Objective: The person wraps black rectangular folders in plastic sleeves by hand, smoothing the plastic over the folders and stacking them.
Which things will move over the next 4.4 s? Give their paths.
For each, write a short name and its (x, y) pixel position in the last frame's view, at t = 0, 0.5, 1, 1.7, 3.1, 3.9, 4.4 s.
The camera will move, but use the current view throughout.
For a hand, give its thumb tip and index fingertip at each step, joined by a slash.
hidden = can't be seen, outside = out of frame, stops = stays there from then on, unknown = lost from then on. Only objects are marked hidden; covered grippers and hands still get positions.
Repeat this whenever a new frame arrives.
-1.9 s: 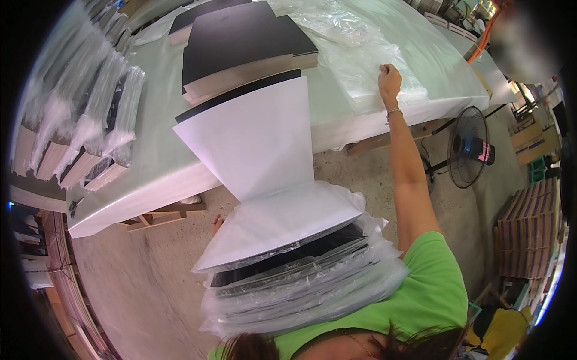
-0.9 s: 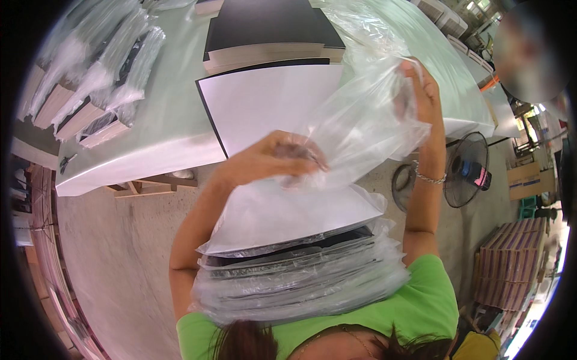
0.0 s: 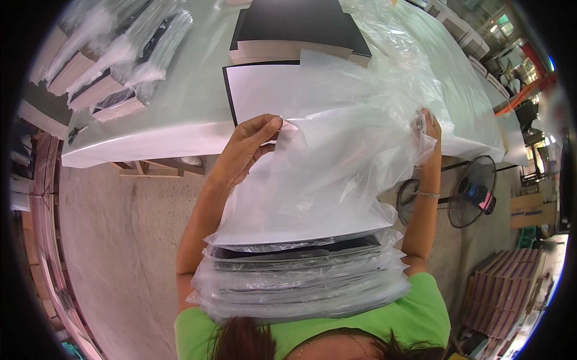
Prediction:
clear plastic sleeve: (347, 135) (346, 131) (324, 168) (274, 166) (292, 184) (309, 170) (307, 84)
black and white folder board: (284, 108) (284, 108) (284, 108) (284, 108) (284, 108) (284, 108) (295, 124)
left hand: (277, 118)/(288, 129) (288, 129)/(297, 138) (305, 140)/(305, 149) (300, 140)/(301, 141) (230, 124)/(258, 118) (213, 126)/(228, 114) (216, 93)/(230, 58)
right hand: (424, 112)/(422, 110) (417, 118)/(413, 118) (355, 136)/(353, 121) (320, 148)/(322, 139) (349, 165)/(327, 162) (374, 169)/(352, 156) (377, 83)/(376, 68)

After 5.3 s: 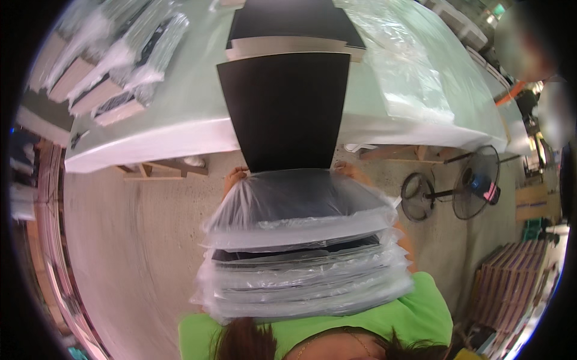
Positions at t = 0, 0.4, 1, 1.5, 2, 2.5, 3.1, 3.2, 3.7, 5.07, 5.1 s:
clear plastic sleeve: (298, 202) (301, 219) stops
clear plastic sleeve: hidden (414, 89) (413, 91) (414, 77) (369, 104) (332, 130) (324, 149) (316, 150) (298, 159) (305, 170) (309, 169)
black and white folder board: (298, 205) (301, 219) stops
left hand: (245, 170)/(251, 166) (245, 171)/(249, 168) (225, 184)/(227, 181) (218, 164)/(217, 161) (334, 151)/(321, 78) (245, 132)/(262, 133) (269, 134)/(273, 138) (275, 138)/(278, 141) (281, 145)/(286, 151) (281, 152)/(280, 155) (274, 148)/(274, 150)
right hand: (341, 172)/(337, 172) (390, 92)/(393, 90) (401, 81)/(404, 83) (405, 70)/(410, 66) (356, 106)/(344, 96) (425, 83)/(418, 67) (408, 91)/(412, 89) (396, 93)/(402, 87) (303, 148)/(306, 138) (333, 154)/(333, 149) (344, 148)/(343, 144)

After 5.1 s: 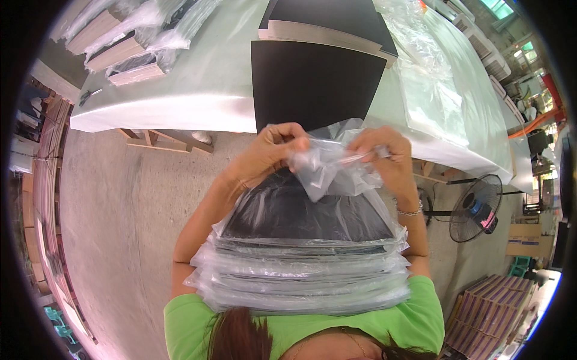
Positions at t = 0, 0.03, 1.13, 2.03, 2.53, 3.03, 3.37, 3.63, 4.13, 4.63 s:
clear plastic sleeve: (332, 162) (335, 163) (323, 137) (351, 108) (339, 69) (346, 88) (311, 151) (307, 203) (316, 203) (316, 203)
clear plastic sleeve: hidden hidden hidden (365, 161) (355, 140) (364, 159) (345, 186) (377, 194) (427, 154) (395, 148)
black and white folder board: (313, 92) (313, 92) (313, 92) (313, 92) (323, 104) (337, 124) (312, 153) (307, 205) (316, 204) (316, 204)
left hand: (306, 140)/(303, 143) (299, 134)/(298, 137) (247, 102)/(273, 94) (280, 105)/(280, 87) (243, 76)/(267, 37) (237, 79)/(255, 56) (241, 142)/(252, 144) (258, 163)/(261, 158) (406, 112)/(398, 112) (388, 116)/(380, 123)
right hand: (360, 152)/(361, 147) (371, 149)/(370, 145) (392, 173)/(372, 163) (415, 115)/(425, 93) (402, 89)/(398, 57) (421, 106)/(414, 94) (368, 171)/(366, 171) (390, 165)/(381, 166) (507, 151)/(450, 81) (442, 125)/(418, 83)

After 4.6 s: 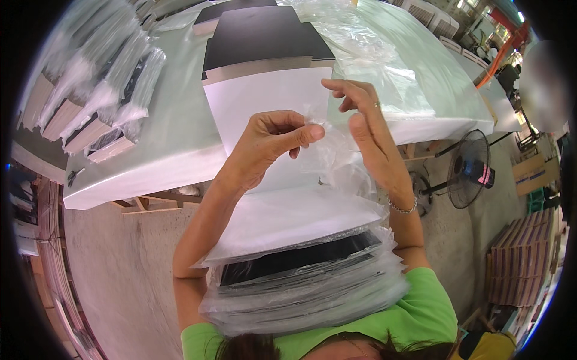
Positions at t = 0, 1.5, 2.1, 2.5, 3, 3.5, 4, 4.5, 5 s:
stack of plastic-wrapped folders: (302, 292) (302, 292) (302, 292) (302, 292) (302, 292) (302, 292) (302, 292) (302, 292) (306, 278)
clear plastic sleeve: (335, 153) (322, 151) (314, 147) (330, 143) (289, 133) (281, 115) (269, 91) (270, 124) (298, 206)
black and white folder board: (270, 121) (270, 121) (270, 121) (270, 121) (270, 121) (270, 121) (266, 137) (267, 146) (298, 208)
left hand: (316, 127)/(315, 135) (303, 120)/(305, 126) (215, 112)/(236, 100) (256, 181)/(266, 176) (188, 155)/(203, 138) (200, 133)/(203, 116) (197, 118)/(204, 82) (209, 138)/(220, 129) (236, 187)/(240, 183)
right hand: (362, 115)/(333, 85) (315, 106)/(314, 114) (370, 131)/(334, 131) (444, 116)/(407, 69) (392, 120)/(346, 113) (367, 107)/(350, 105) (344, 86)/(332, 63) (343, 108)/(332, 103) (319, 173)/(317, 168)

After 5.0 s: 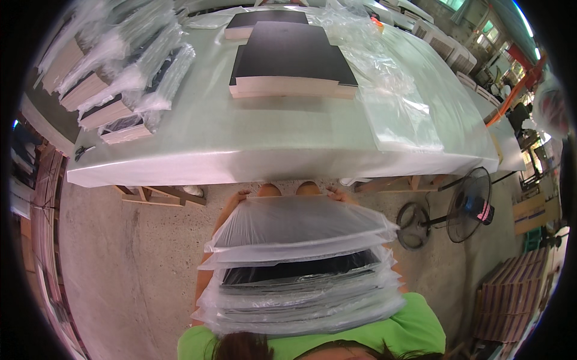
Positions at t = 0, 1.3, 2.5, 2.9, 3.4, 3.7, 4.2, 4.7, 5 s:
stack of plastic-wrapped folders: (299, 292) (300, 174) outside outside outside (289, 6) (293, 24) (288, 26) (280, 24)
left hand: (242, 197)/(246, 193) (255, 217)/(247, 204) outside outside (235, 3)/(223, 0) (258, 98)/(238, 79) (256, 106)/(245, 94) (260, 103)/(245, 88) (260, 102)/(242, 85)
right hand: (324, 194)/(322, 189) (315, 202)/(317, 191) (400, 0)/(384, 3) outside outside (337, 78)/(345, 67) (343, 98)/(346, 91) (350, 102)/(354, 98) (350, 103)/(355, 101)

